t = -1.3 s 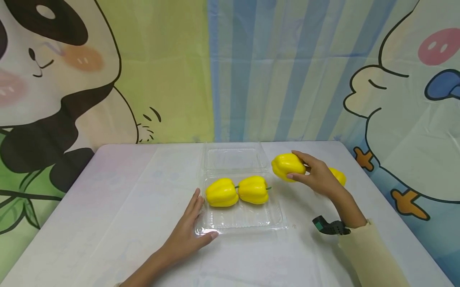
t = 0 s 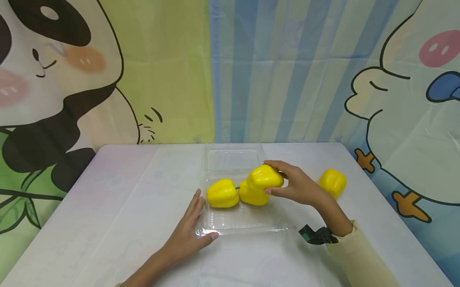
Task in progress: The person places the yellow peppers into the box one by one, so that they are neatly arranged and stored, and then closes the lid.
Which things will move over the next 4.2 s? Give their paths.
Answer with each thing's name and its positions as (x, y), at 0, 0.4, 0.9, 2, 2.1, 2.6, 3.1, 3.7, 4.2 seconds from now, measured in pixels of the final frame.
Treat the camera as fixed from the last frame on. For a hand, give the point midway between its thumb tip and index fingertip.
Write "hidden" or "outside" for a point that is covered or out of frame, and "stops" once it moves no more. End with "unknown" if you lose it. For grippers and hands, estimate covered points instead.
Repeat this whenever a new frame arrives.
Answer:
yellow bell pepper: (265, 179) (258, 186) (247, 194) (230, 210) (229, 211) (229, 212) (228, 211) (227, 213) (224, 214)
right hand: (264, 178) (256, 184) (245, 191) (227, 208) (227, 210) (230, 207) (230, 209) (231, 209) (228, 211)

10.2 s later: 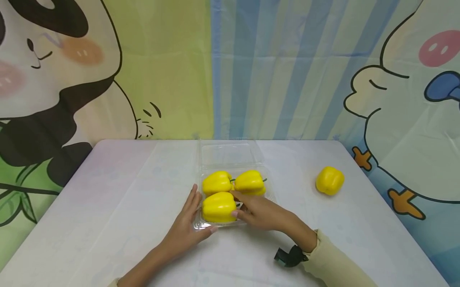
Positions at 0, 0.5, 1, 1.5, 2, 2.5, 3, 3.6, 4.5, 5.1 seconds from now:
right hand: (229, 205) (228, 207) (231, 203) (245, 191) (269, 181) (304, 174) (325, 166) (334, 169) (332, 179) (328, 179)

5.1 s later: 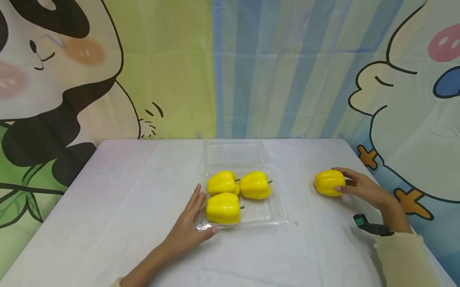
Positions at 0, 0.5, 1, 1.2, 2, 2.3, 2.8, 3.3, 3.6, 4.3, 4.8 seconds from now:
yellow bell pepper: (330, 183) (324, 179) (313, 180) (308, 180) (293, 182) (287, 184) (279, 187) (271, 197) (268, 200) (261, 206) (261, 207)
right hand: (333, 179) (329, 175) (316, 175) (312, 177) (297, 180) (290, 182) (281, 184) (273, 193) (271, 197) (264, 201) (262, 203)

